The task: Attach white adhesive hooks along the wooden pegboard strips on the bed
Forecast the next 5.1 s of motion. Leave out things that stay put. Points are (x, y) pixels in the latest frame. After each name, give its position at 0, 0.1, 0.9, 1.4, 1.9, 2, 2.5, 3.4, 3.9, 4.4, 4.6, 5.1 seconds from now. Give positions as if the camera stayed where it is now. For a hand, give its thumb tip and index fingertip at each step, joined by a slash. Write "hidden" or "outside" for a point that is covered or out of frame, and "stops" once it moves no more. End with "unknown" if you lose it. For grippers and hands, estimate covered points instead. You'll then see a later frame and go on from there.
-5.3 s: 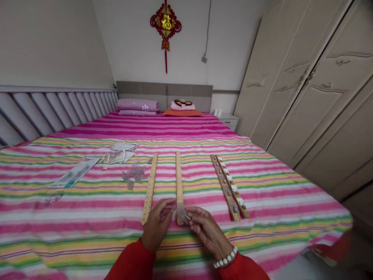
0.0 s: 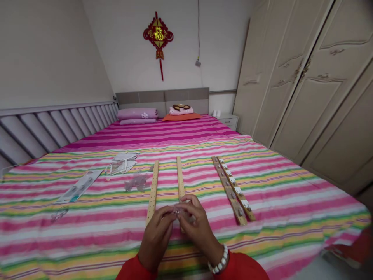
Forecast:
translucent adhesive hook: (177, 212) (178, 211) (180, 207) (182, 190) stops
left hand: (168, 219)/(177, 218) (169, 219)/(177, 219) (175, 207)/(175, 200) (183, 187)/(178, 188) (182, 189)/(178, 190) (182, 189)/(178, 190) (181, 189)/(178, 190) (180, 191)/(177, 191) (186, 189)/(179, 190) unknown
right hand: (180, 214)/(176, 207) (182, 214)/(178, 211) (187, 208)/(188, 205) (185, 191)/(185, 190) (185, 192)/(185, 192) (185, 192)/(186, 192) (185, 191)/(185, 192) (182, 195)/(187, 190) (179, 195)/(184, 192) (184, 195)/(188, 190) (186, 194)/(188, 191) (186, 185)/(186, 193)

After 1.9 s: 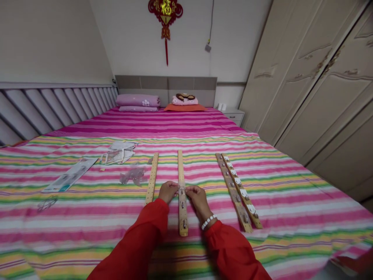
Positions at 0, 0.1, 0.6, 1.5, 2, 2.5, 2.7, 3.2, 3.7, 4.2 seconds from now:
light wooden pegboard strip: (181, 183) (181, 183) (181, 183) (181, 183) (181, 183) (181, 183) (181, 183) (181, 185) (181, 195) (182, 199)
translucent adhesive hook: (182, 205) (182, 205) (182, 205) (182, 205) (182, 205) (182, 205) (182, 205) (182, 205) (184, 218) (186, 222)
translucent adhesive hook: (182, 190) (182, 190) (182, 190) (182, 190) (181, 190) (182, 189) (181, 190) (181, 190) (182, 201) (183, 204)
right hand: (185, 190)/(186, 190) (185, 190)/(186, 190) (185, 189)/(186, 190) (181, 193)/(187, 188) (178, 193)/(184, 189) (184, 193)/(188, 188) (186, 193)/(188, 188) (187, 183)/(186, 191) (187, 194)/(189, 206) (189, 198)/(188, 205)

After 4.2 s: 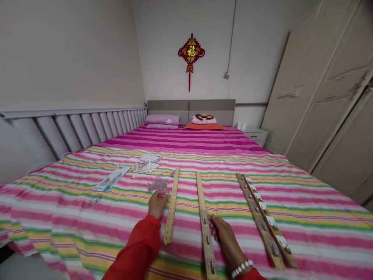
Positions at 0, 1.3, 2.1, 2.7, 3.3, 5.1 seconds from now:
translucent adhesive hook: (162, 192) (190, 220) (204, 220) (203, 202) stops
left hand: (170, 194)/(166, 195) (189, 224)/(182, 226) (201, 220)/(196, 220) (206, 199)/(202, 200) (203, 201)/(199, 202) (203, 200)/(197, 202)
right hand: (211, 214)/(209, 222) (212, 219)/(210, 219) (210, 225)/(212, 225) (207, 206)/(209, 208) (206, 204)/(209, 208) (199, 208)/(206, 209)

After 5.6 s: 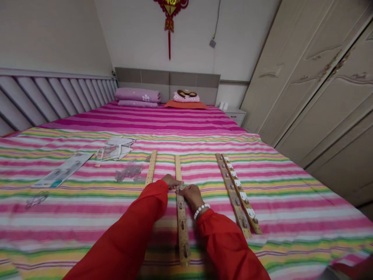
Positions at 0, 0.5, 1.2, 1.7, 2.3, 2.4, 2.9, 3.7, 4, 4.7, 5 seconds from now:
light wooden pegboard strip: (180, 199) (180, 199) (181, 200) (181, 213) (180, 211) stops
translucent adhesive hook: (182, 224) (182, 224) (183, 224) (185, 242) stops
translucent adhesive hook: (181, 205) (181, 205) (181, 205) (182, 219) stops
translucent adhesive hook: (180, 189) (179, 189) (180, 189) (180, 199) stops
translucent adhesive hook: hidden hidden hidden hidden (131, 176) (131, 177) (137, 184) (175, 192) (180, 187) (179, 182) (179, 182)
left hand: (182, 185)/(175, 186) (178, 184)/(175, 187) (177, 184)/(177, 195) (180, 202)/(177, 212) (135, 184)/(140, 179) (135, 182)/(139, 180) (133, 188)/(132, 186) (175, 195)/(171, 194) (180, 188)/(177, 188) (178, 184)/(176, 185) (178, 184)/(175, 185)
right hand: (176, 191)/(184, 193) (182, 192)/(186, 189) (184, 184)/(187, 198) (186, 195)/(190, 210) (187, 196)/(189, 207) (187, 196)/(189, 207) (187, 198)/(188, 205) (185, 194)/(184, 196) (185, 187)/(185, 191) (183, 183)/(184, 187) (182, 183)/(184, 186)

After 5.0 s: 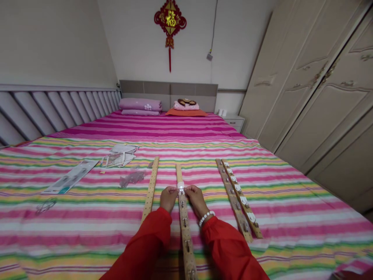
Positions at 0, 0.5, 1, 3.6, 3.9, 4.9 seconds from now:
left hand: (180, 189)/(177, 190) (180, 189)/(178, 191) (180, 190)/(176, 190) (178, 182)/(177, 189) (177, 187)/(175, 192) (179, 195)/(175, 202)
right hand: (184, 188)/(186, 191) (184, 188)/(186, 192) (184, 189)/(186, 191) (183, 189)/(187, 192) (188, 191)/(190, 195) (186, 201)/(189, 201)

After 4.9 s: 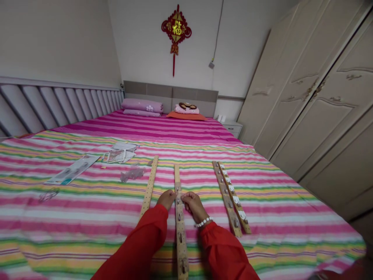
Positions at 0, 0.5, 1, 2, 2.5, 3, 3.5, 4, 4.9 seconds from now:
translucent adhesive hook: hidden hidden hidden hidden hidden (126, 173) (132, 173) (135, 171) (170, 180)

